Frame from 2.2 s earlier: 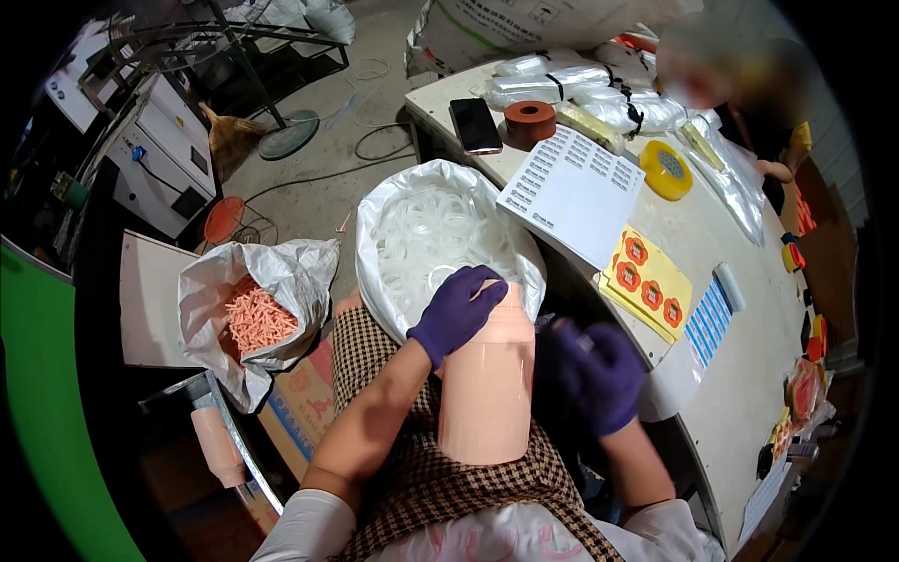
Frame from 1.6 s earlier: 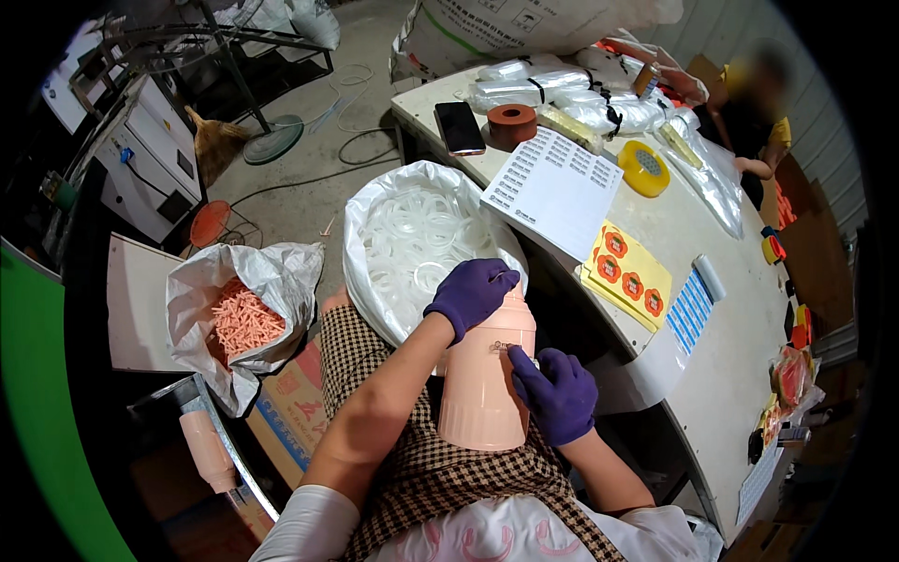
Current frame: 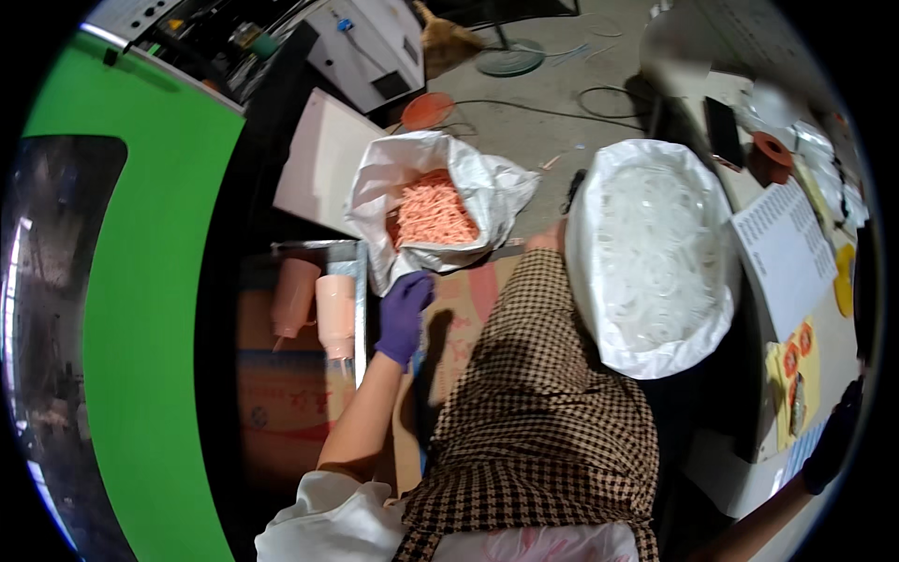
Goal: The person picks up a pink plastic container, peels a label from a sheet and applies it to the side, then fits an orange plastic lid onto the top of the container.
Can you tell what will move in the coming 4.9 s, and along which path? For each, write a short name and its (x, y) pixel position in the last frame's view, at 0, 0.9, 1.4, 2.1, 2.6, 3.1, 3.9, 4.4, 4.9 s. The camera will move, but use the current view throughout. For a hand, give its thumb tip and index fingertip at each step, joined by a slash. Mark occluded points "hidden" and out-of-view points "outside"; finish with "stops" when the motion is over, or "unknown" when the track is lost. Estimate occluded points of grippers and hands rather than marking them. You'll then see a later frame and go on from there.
pink plastic jug: (336, 313) (344, 254) (613, 331) (501, 270) (377, 185) (418, 220) (520, 284) (617, 311) (611, 323)
thin pink plastic sprue: (344, 365) (274, 285) (627, 310) (545, 295) hidden hidden hidden hidden hidden
left hand: (419, 291)/(424, 282) (322, 305)/(311, 291) (623, 382)/(638, 284) (547, 305)/(496, 211) (385, 205)/(320, 160) (429, 244)/(374, 180) (559, 358)/(569, 304) (585, 399)/(618, 406) (596, 379)/(614, 411)

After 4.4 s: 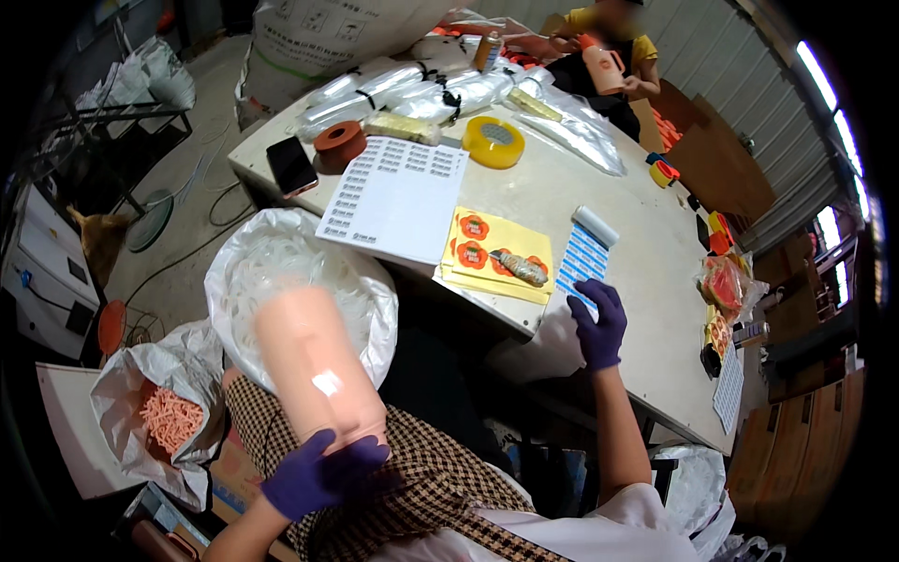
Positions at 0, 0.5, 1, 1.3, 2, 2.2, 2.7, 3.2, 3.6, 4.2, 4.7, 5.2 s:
pink plastic jug: (317, 372) (328, 381) (346, 380) (340, 373) (334, 412) (333, 412) (342, 408) (342, 408) (336, 416) (332, 418) (330, 412) (353, 398)
small tape-wrapped knife: (521, 267) (521, 267) (521, 267) (521, 267) (521, 267) (512, 264) (488, 303) (454, 355) (418, 407) (388, 428) (476, 358) hidden
orange flower sticker: (475, 226) (475, 226) (475, 226) (475, 226) (475, 226) (475, 226) (475, 226) (420, 308) (353, 409) (326, 430) (351, 427) (391, 385)
small blue and white label: hidden hidden (324, 333) (335, 308) hidden hidden hidden hidden hidden hidden hidden hidden
left hand: (347, 456)/(365, 440) (340, 435)/(381, 438) (367, 467)/(407, 465) (340, 474)/(356, 458) (280, 340)/(297, 326) (278, 320)/(305, 283) (486, 303)/(485, 265) (484, 312)/(492, 287) (302, 354)/(300, 324) (331, 410)/(300, 324) (283, 349)/(280, 312) (347, 314)/(329, 303)
right hand: (571, 301)/(581, 283) (565, 287)/(572, 281) (323, 326)/(326, 313) (330, 299)/(339, 249) (521, 273)/(529, 244) (515, 278)/(520, 247) (498, 260)/(494, 243) (598, 160)/(594, 145) (406, 428)/(380, 418) (388, 441)/(352, 432) (478, 367)/(465, 337) (444, 185)/(444, 176)

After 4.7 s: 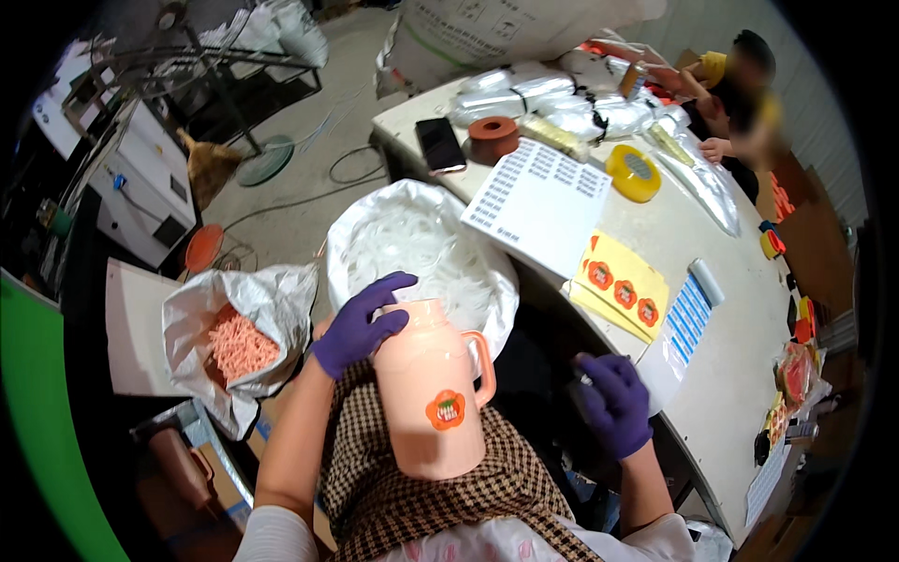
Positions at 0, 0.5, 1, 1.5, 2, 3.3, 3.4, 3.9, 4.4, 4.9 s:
pink plastic jug: (427, 391) (460, 383) (468, 376) (468, 376) (466, 391) (507, 389) (523, 378) (757, 203) stops
small tape-wrapped knife: (583, 379) hidden hidden hidden (519, 396) (673, 283) stops
orange flower sticker: (447, 410) (506, 382) hidden hidden hidden (498, 367) hidden hidden hidden hidden
small black-print label: hidden (584, 197) (589, 205) (638, 226) (483, 383) (460, 332) (458, 328) hidden hidden hidden
left hand: (404, 318)/(408, 282) (481, 304)/(464, 288) (548, 291)/(557, 246) (507, 256)/(509, 233) (464, 310)/(465, 297) (391, 279)/(412, 283) (410, 284)/(417, 267) (472, 412)/(481, 400) (455, 393)/(464, 380) (453, 397)/(461, 386)
right hand: (584, 387)/(585, 356) (589, 208)/(589, 199) (591, 217)/(591, 210) (636, 259)/(636, 233) (514, 408)/(496, 384) (495, 430)/(502, 375) (515, 395)/(516, 361) (457, 343)/(450, 335) (439, 379)/(432, 365) (441, 376)/(433, 363)

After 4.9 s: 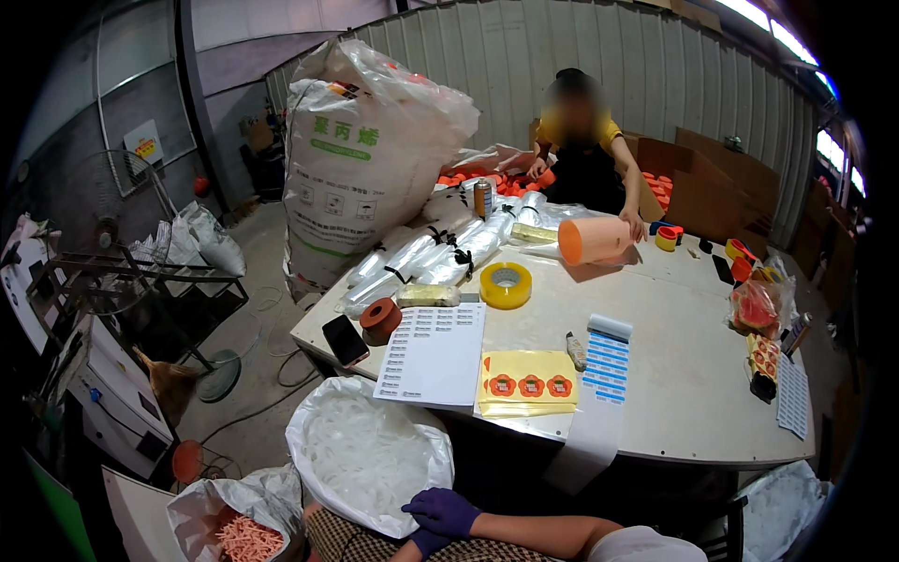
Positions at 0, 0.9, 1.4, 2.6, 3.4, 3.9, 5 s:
left hand: (455, 531)/(459, 520) (514, 525)/(505, 520) (519, 513)/(516, 501) (361, 472)/(365, 458) (473, 542)/(500, 520) (486, 531)/(513, 511) outside
right hand: (417, 516)/(406, 509) (509, 532)/(514, 521) (462, 526)/(453, 513) (433, 555)/(425, 539) outside outside (460, 448)/(446, 421)

